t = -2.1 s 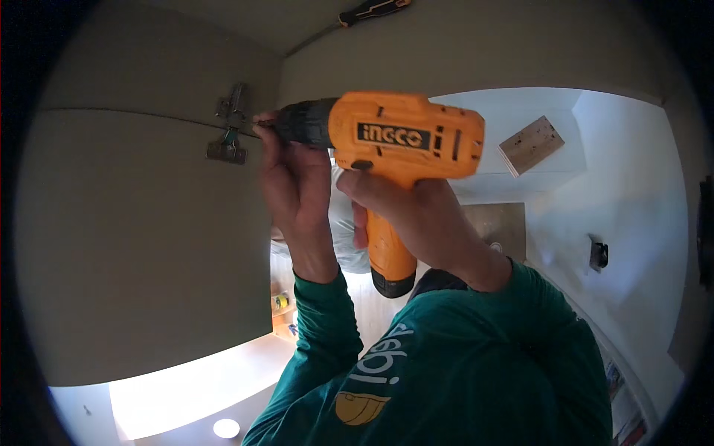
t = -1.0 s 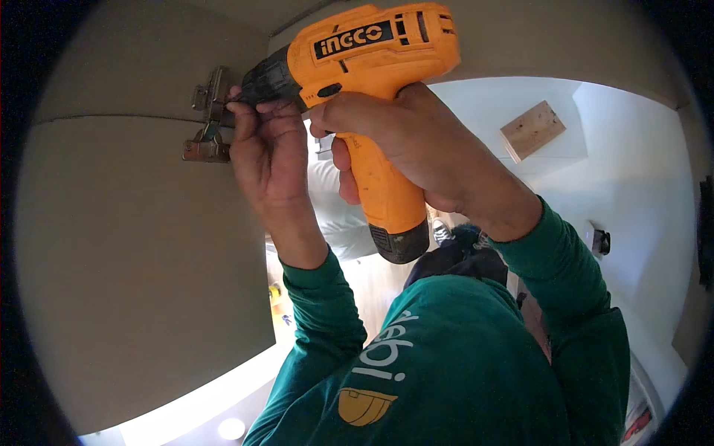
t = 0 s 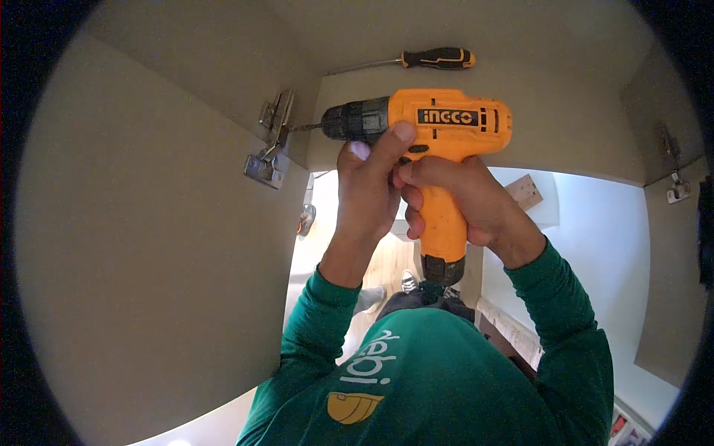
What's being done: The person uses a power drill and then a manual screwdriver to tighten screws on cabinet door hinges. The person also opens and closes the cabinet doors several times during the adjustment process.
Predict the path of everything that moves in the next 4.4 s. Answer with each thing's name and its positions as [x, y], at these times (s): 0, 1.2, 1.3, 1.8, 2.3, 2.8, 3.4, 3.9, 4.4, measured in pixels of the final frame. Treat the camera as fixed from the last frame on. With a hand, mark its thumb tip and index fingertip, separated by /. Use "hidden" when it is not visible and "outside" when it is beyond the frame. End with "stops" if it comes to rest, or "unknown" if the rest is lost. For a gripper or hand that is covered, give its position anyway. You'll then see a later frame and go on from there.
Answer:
orange cordless drill: [437, 132] [437, 135] [434, 133] [428, 136] [427, 137] [426, 128] [413, 136] [416, 129] [504, 132]
left hand: [403, 126]/[414, 141] [279, 139]/[298, 111] [279, 136]/[289, 113] [272, 131]/[281, 110] [276, 135]/[284, 113] [272, 135]/[280, 111] [281, 137]/[290, 116] [293, 123]/[308, 107] [363, 93]/[374, 87]
right hand: [407, 171]/[397, 170] [404, 172]/[395, 168] [401, 168]/[390, 164] [400, 175]/[386, 172] [398, 178]/[384, 177] [394, 170]/[385, 168] [382, 181]/[378, 178] [385, 174]/[377, 176] [465, 185]/[455, 170]

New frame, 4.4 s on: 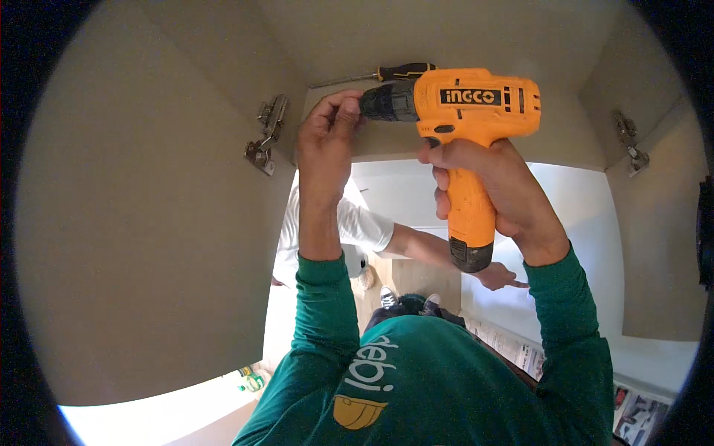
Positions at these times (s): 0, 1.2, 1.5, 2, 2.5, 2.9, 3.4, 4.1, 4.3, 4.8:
orange cordless drill: [462, 117] [450, 168] [445, 170] [446, 167] [436, 160] [415, 145] [418, 144] [437, 152] [438, 153] [443, 154]
small screw: hidden [331, 126] [326, 126] [322, 132] [304, 137] [292, 132] [299, 131] [318, 143] stops
left hand: [354, 98]/[362, 95] [316, 127]/[321, 116] [311, 131]/[317, 117] [313, 137]/[326, 128] [303, 143]/[312, 131] [292, 135]/[302, 124] [299, 134]/[309, 123] [326, 148]/[326, 136] stops
right hand: [435, 155]/[427, 150] [423, 188]/[409, 188] [419, 195]/[405, 190] [420, 194]/[412, 188] [417, 192]/[404, 190] [396, 177]/[384, 176] [399, 174]/[388, 172] [417, 182]/[408, 183] stops

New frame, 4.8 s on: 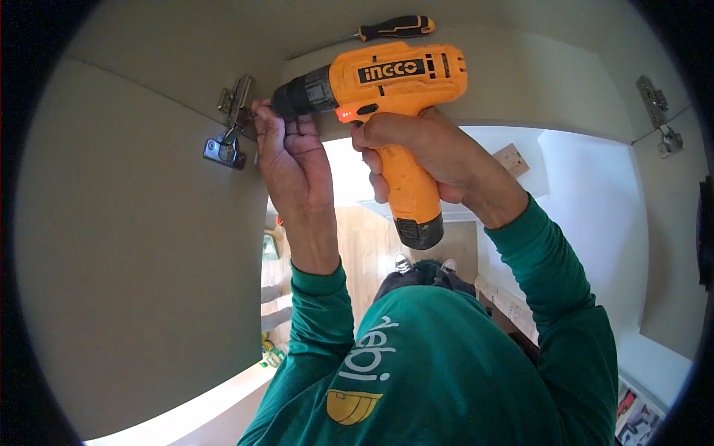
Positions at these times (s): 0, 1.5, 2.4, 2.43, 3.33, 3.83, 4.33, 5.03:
orange cordless drill: [390, 91] [393, 94] [396, 93] [396, 93] [395, 70] [398, 75] [403, 79] [404, 78]
left hand: [263, 114]/[263, 102] [250, 105]/[267, 92] [256, 106]/[268, 89] [254, 108]/[267, 90] [271, 94]/[293, 81] [331, 65]/[349, 68] [336, 67]/[348, 75] [332, 68]/[355, 70]
right hand: [359, 135]/[354, 140] [361, 134]/[355, 139] [362, 132]/[357, 136] [363, 132]/[357, 136] [370, 111]/[366, 122] [373, 114]/[365, 125] [369, 121]/[363, 121] [368, 118]/[358, 122]

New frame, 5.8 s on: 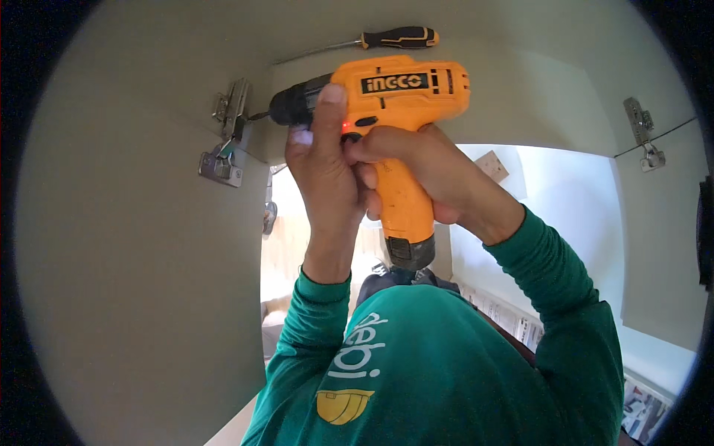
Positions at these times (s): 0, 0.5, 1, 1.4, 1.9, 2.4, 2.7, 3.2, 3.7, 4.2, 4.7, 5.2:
orange cordless drill: [390, 106] [473, 127] [536, 200] [523, 195] [462, 229] [437, 247] [436, 257] [405, 124] [386, 117] [387, 106] [397, 100] [399, 100]
small screw: hidden hidden hidden hidden [332, 182] [329, 183] [328, 179] [243, 123] [234, 126] stops
left hand: [335, 91]/[349, 105] [308, 92]/[330, 84] [277, 152]/[276, 144] [280, 139]/[282, 115] [321, 183]/[334, 174] [316, 187]/[334, 178] [313, 185]/[333, 173] [243, 129]/[247, 116] [231, 130]/[239, 118] [230, 131]/[240, 117] [277, 110]/[297, 87] [321, 103]/[315, 90]
right hand: [360, 145]/[350, 149] [436, 156]/[419, 149] [510, 231]/[490, 204] [497, 229]/[483, 204] [438, 267]/[430, 249] [416, 282]/[410, 264] [414, 278]/[422, 253] [379, 172]/[361, 175] [362, 163]/[343, 164] [359, 157]/[348, 160] [368, 147]/[360, 152] [372, 145]/[363, 151]

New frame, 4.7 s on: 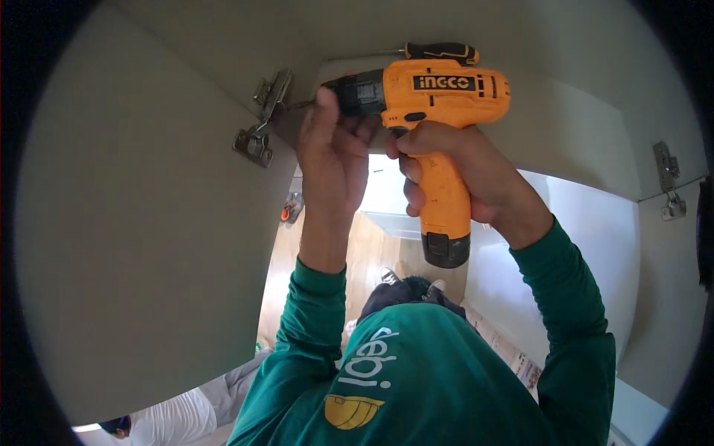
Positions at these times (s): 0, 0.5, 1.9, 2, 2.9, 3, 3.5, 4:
left hand: [323, 96]/[345, 80] [366, 97]/[361, 85] [364, 105]/[358, 93] [363, 108]/[358, 95] [362, 104]/[364, 100] [364, 104]/[364, 97] [360, 103]/[360, 90] [358, 104]/[361, 88]

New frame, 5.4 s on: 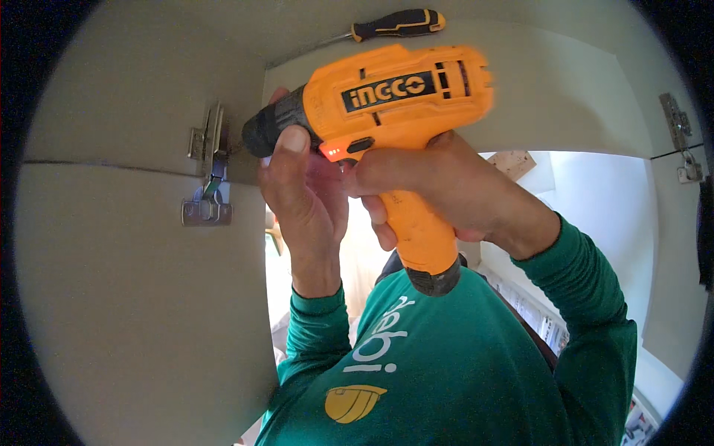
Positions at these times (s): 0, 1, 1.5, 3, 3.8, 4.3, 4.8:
orange cordless drill: [388, 123] [367, 115] [370, 109] [361, 119] [540, 269] [513, 269] [541, 271]
beige cabinet door: [145, 312] [145, 312] [121, 323] [142, 318] [100, 340] hidden hidden
left hand: [285, 138]/[294, 103] [258, 220]/[258, 198] [226, 219]/[233, 189] [212, 201]/[210, 170] [228, 242]/[235, 197] [264, 272]/[271, 231] [267, 268]/[276, 229]
right hand: [357, 179]/[354, 186] [344, 171]/[348, 183] [343, 168]/[346, 175] [336, 184]/[346, 193] [516, 301]/[506, 283] [496, 284]/[489, 274] [503, 282]/[494, 268]

